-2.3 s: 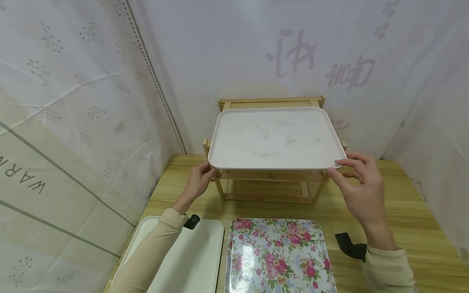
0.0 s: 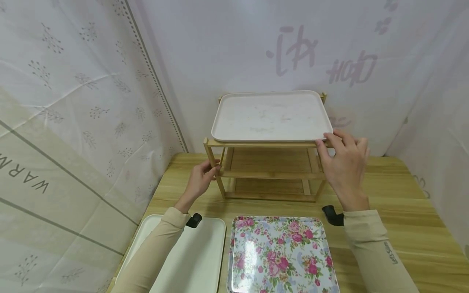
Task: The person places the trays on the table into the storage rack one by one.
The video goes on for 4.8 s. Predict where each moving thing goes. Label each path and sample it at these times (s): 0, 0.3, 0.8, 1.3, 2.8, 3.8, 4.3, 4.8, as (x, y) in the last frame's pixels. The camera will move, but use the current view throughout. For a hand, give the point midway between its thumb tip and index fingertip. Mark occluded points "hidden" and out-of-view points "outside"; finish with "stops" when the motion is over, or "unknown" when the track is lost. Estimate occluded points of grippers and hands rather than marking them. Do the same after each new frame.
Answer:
right hand: (317, 138) (326, 139) (334, 172) (317, 226) (322, 264) (320, 252) stops

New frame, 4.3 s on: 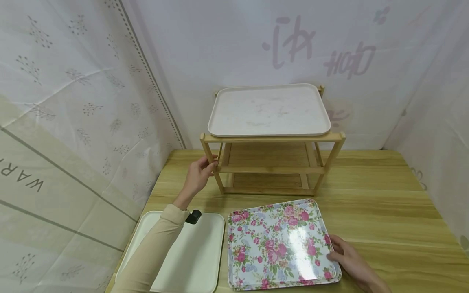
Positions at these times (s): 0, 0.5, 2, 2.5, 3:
pink floral tray: (281, 244) (281, 244) (282, 240) (284, 235) hidden
right hand: (321, 246) (319, 248) (326, 245) (333, 245) unknown

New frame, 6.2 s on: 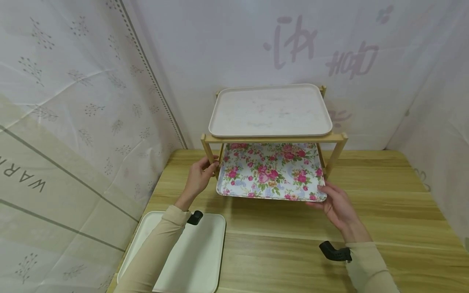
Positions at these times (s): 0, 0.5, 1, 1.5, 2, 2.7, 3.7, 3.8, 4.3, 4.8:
pink floral tray: (271, 166) (271, 161) (271, 161) (271, 162) (271, 162) (271, 155) stops
right hand: (312, 183) (310, 181) (309, 188) (304, 194) (304, 193) (301, 183) (300, 174) stops

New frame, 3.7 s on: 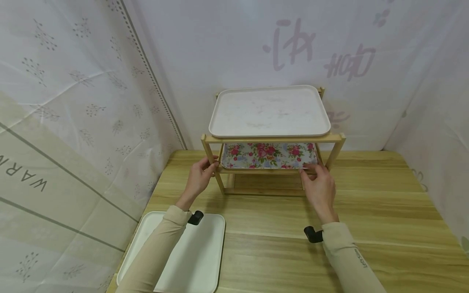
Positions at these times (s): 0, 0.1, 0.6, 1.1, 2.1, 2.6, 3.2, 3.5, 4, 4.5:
right hand: (299, 168) (299, 167) (298, 167) (298, 166) (300, 166) (278, 180) (224, 253) (214, 276) (210, 287) (211, 288)

